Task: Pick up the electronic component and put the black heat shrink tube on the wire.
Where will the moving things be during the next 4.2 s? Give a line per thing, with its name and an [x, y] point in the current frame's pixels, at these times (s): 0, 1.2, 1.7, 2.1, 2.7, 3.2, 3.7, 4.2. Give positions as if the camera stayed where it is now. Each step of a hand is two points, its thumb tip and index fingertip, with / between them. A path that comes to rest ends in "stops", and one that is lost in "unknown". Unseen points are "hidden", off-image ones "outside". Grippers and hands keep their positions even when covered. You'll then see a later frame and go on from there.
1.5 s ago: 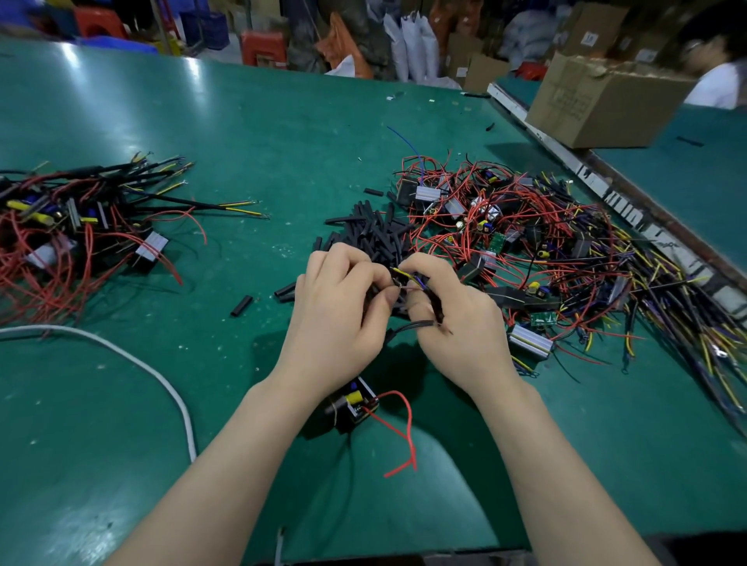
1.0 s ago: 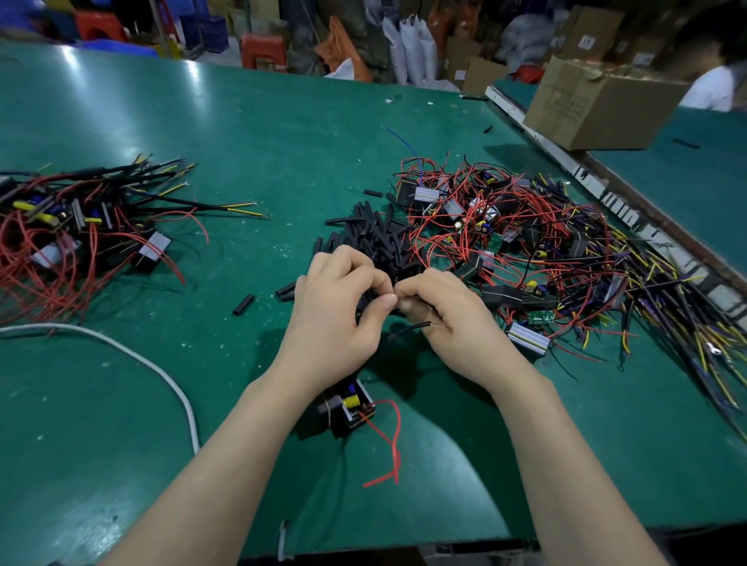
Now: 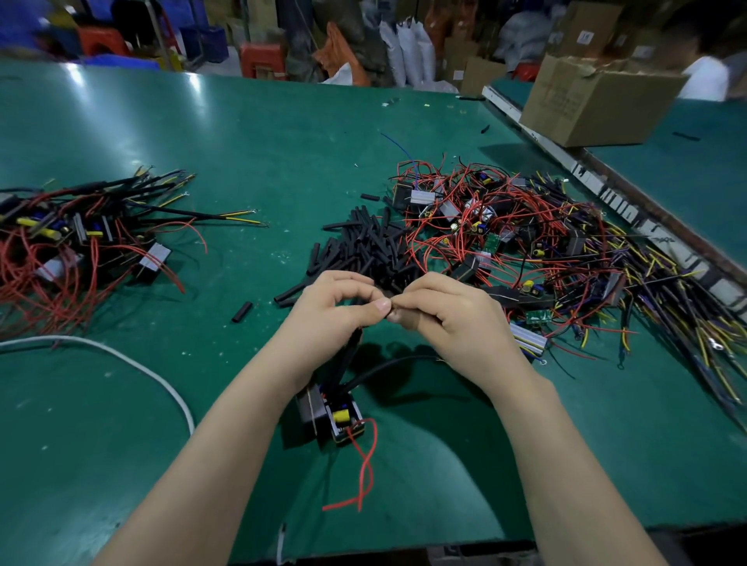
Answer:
electronic module with red wires: [334, 415] [346, 396] [347, 397] [349, 404] [348, 407] [350, 399] [357, 394] [354, 399]
black heat shrink tube: [345, 354] [350, 350] [351, 349] [353, 349] [355, 350] [357, 338] [364, 337] [363, 337]
left hand: [389, 302]/[392, 307] [389, 293]/[389, 285] [386, 289]/[388, 281] [373, 280]/[378, 281] [380, 285]/[389, 288] [377, 279]/[388, 278] [380, 280]/[383, 276] [385, 283]/[383, 280]
right hand: [391, 308]/[388, 305] [395, 294]/[388, 278] [388, 294]/[390, 290] [386, 299]/[383, 287] [394, 288]/[388, 272] [398, 282]/[393, 263] [398, 281]/[407, 265] [395, 283]/[394, 263]

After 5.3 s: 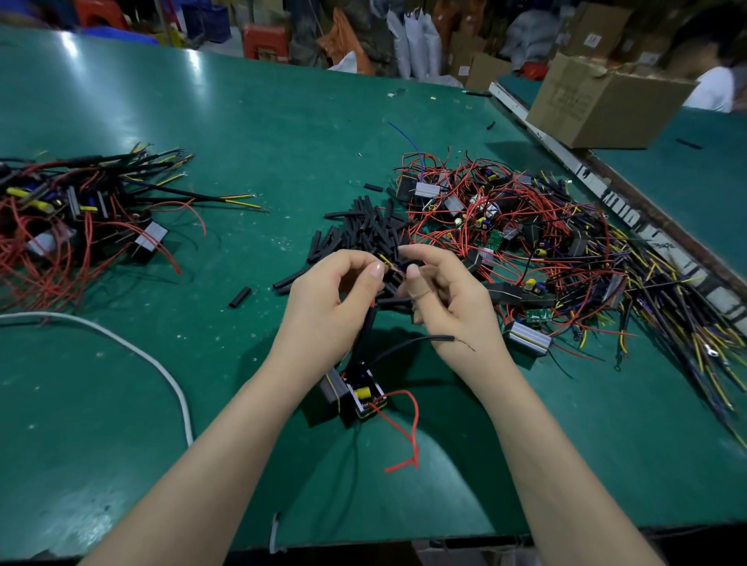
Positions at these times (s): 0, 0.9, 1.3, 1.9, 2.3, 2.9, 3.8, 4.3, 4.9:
left hand: [379, 264]/[387, 271] [385, 264]/[399, 253] [376, 262]/[397, 261] [375, 257]/[401, 252] [371, 262]/[398, 267] [377, 253]/[404, 257] [373, 275]/[373, 276] [371, 282]/[375, 284] [378, 289]/[385, 295]
right hand: [406, 268]/[398, 249] [403, 270]/[395, 251] [401, 273]/[400, 254] [406, 271]/[409, 254] [400, 277]/[406, 254] [403, 276]/[404, 265] [390, 281]/[387, 279] [390, 292]/[387, 292] [394, 297]/[389, 313]

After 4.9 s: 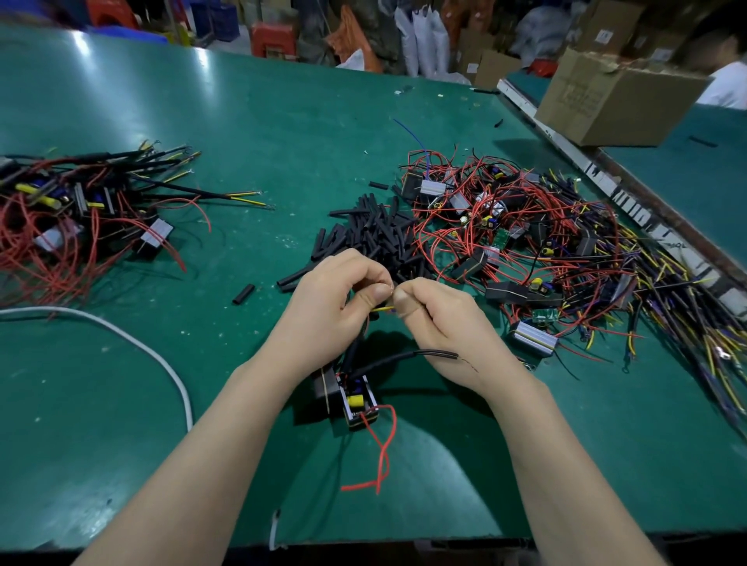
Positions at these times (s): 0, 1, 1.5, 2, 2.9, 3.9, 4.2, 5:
electronic module with red wires: [350, 398] [352, 397] [353, 395] [360, 392] [358, 396] [350, 413] [351, 412] [353, 388]
black heat shrink tube: hidden [358, 343] [362, 332] [368, 327] [374, 332] [371, 346] [376, 348] [364, 329]
left hand: [382, 287]/[388, 293] [384, 281]/[389, 270] [376, 266]/[385, 272] [373, 263]/[390, 260] [383, 261]/[395, 268] [389, 276]/[401, 286] [401, 294]/[409, 302] [389, 278]/[399, 290]
right hand: [397, 295]/[392, 312] [397, 278]/[392, 282] [399, 281]/[402, 280] [400, 275]/[398, 278] [409, 267]/[400, 260] [404, 280]/[401, 262] [416, 272]/[403, 251] [403, 277]/[427, 267]

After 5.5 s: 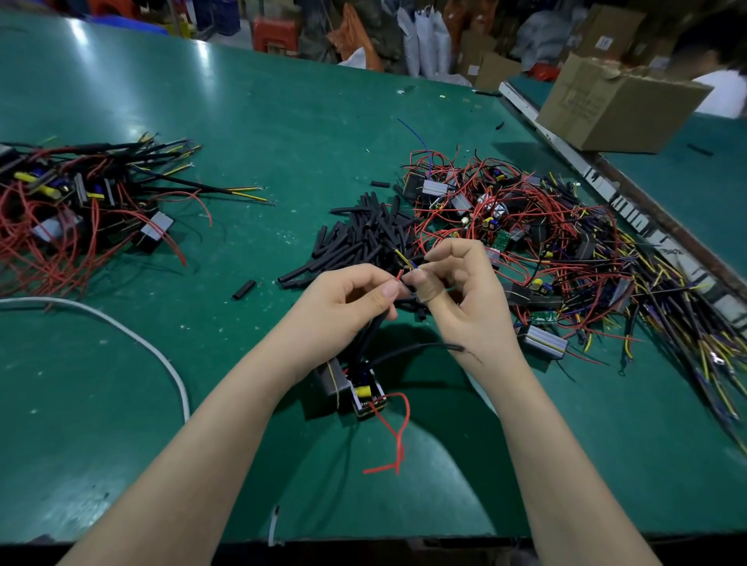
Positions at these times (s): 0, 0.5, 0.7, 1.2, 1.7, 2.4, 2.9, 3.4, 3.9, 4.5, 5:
electronic module with red wires: [354, 387] [357, 390] [362, 392] [358, 383] [347, 390] [337, 390] [341, 389] [351, 392] [345, 393] [343, 386] [343, 386]
black cable with yellow and purple wires: [409, 264] [403, 260] [402, 260] [405, 259] [520, 348] [523, 344] [519, 357] [521, 360] [521, 346] hidden hidden
left hand: [399, 283]/[408, 297] [394, 281]/[393, 283] [420, 277]/[404, 295] [398, 269]/[405, 280] [395, 266]/[401, 272] [406, 262]/[403, 266] [401, 260]/[397, 259] [389, 274]/[393, 270] [409, 265]/[398, 263] [406, 273]/[396, 271] [409, 269]/[403, 271]
right hand: [411, 270]/[429, 257] [413, 273]/[403, 264] [418, 278]/[405, 264] [419, 269]/[408, 263] [416, 274]/[406, 272] [421, 281]/[408, 279] [410, 278]/[401, 273] [414, 272]/[405, 268] [415, 280]/[406, 276] [417, 282]/[397, 284] [424, 265]/[404, 292]

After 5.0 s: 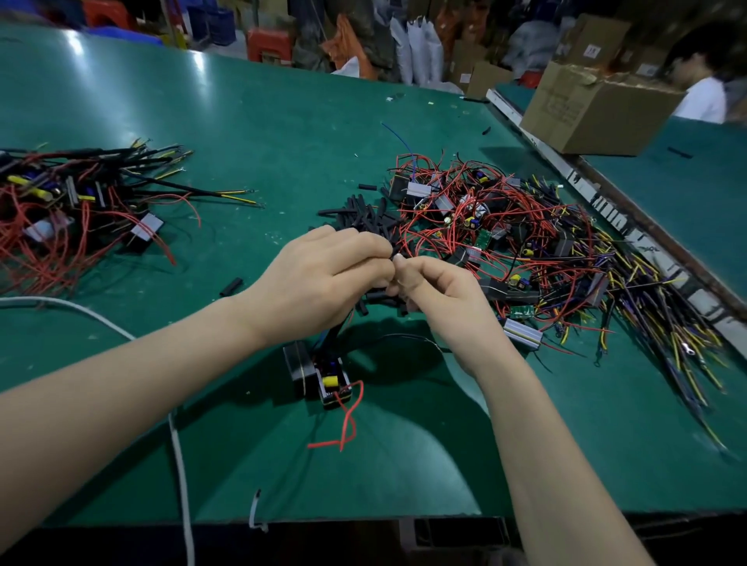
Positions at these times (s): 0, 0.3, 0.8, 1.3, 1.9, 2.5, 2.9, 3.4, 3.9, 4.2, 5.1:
electronic module with red wires: [321, 376] [326, 377] [330, 365] [337, 362] [317, 362] [307, 368] [300, 367] [297, 365] [295, 367] [293, 369] [310, 365]
black cable with yellow and purple wires: hidden hidden [393, 259] [506, 342] [395, 252] [383, 260] [481, 354] [375, 265] [374, 270] [370, 275] [380, 255]
left hand: [383, 264]/[380, 267] [376, 260]/[378, 261] [375, 250]/[373, 265] [391, 265]/[395, 272] [377, 273]/[382, 283] [366, 278]/[371, 290] [367, 280]/[370, 293] [361, 277]/[362, 286] [362, 280]/[365, 288] [358, 283]/[357, 292] [354, 273]/[373, 272]
right hand: [396, 259]/[380, 286] [395, 268]/[384, 271] [392, 266]/[391, 268] [409, 262]/[408, 264] [395, 261]/[392, 258] [387, 268]/[379, 265] [390, 277]/[383, 276] [379, 278]/[373, 267] [374, 283]/[374, 277] [371, 291]/[369, 284] [382, 274]/[372, 255]

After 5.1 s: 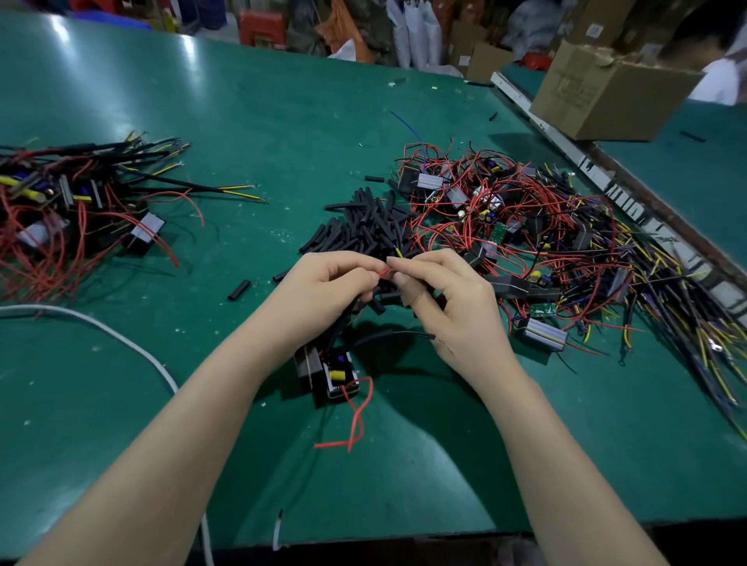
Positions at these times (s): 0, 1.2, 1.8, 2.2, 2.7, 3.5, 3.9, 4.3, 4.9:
electronic module with red wires: [330, 372] [326, 376] [326, 375] [326, 372] [331, 361] [323, 353] [321, 352] [330, 355] [321, 329]
black cable with yellow and purple wires: [400, 254] [404, 252] [391, 270] hidden hidden hidden hidden [411, 255] [431, 246]
black heat shrink tube: hidden hidden hidden hidden hidden [349, 297] [349, 297] [369, 274] [403, 260]
left hand: [374, 274]/[395, 273] [385, 271]/[395, 277] [386, 271]/[388, 281] [388, 272]/[381, 278] [397, 268]/[405, 263] [315, 199]/[310, 178] [338, 231]/[330, 191] [384, 281]/[363, 305] [404, 273]/[404, 275]
right hand: [403, 274]/[392, 255] [399, 279]/[392, 265] [397, 280]/[393, 278] [399, 285]/[394, 291] [399, 279]/[393, 297] [404, 280]/[396, 290] [413, 282]/[398, 274] [418, 275]/[407, 264] [427, 260]/[435, 238]

